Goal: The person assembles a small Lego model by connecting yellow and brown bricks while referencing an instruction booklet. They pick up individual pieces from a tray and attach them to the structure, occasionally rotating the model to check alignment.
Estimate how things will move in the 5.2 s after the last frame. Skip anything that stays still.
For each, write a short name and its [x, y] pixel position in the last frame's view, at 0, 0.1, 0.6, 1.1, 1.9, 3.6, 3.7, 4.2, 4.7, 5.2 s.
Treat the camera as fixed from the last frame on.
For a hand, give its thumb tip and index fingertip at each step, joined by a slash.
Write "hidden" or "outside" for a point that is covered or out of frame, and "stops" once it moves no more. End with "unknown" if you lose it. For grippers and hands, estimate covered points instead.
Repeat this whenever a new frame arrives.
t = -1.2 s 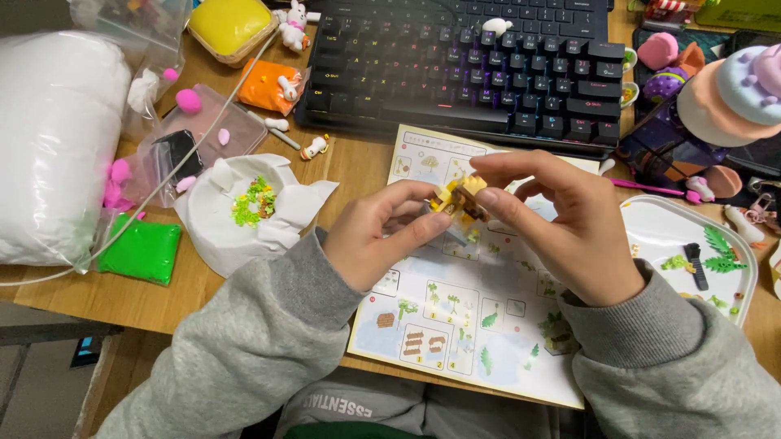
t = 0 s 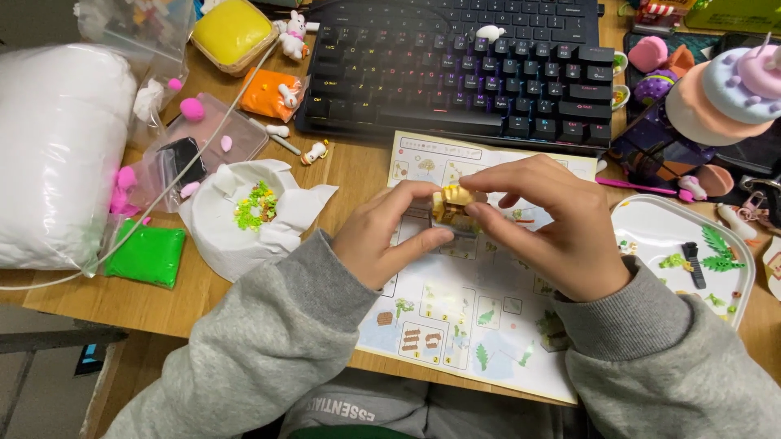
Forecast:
small yellow and brown brick model: [455, 207] [451, 209] [468, 226] [471, 216] [463, 216] [473, 219] [471, 218] [470, 209] [463, 199] [466, 197]
left hand: [447, 234]/[442, 193] [446, 234]/[444, 195] [451, 229]/[445, 214] [454, 223]/[446, 204] [440, 222]/[434, 200] [451, 224]/[448, 216] [451, 222]/[448, 215] [452, 214]/[447, 210] [456, 222]/[454, 177] [469, 211]/[465, 185]
right hand: [470, 209]/[466, 186] [469, 215]/[462, 192] [479, 242]/[470, 211] outside outside outside [739, 388]/[761, 372] [482, 228]/[475, 193] [485, 214]/[481, 176] [479, 214]/[480, 182]

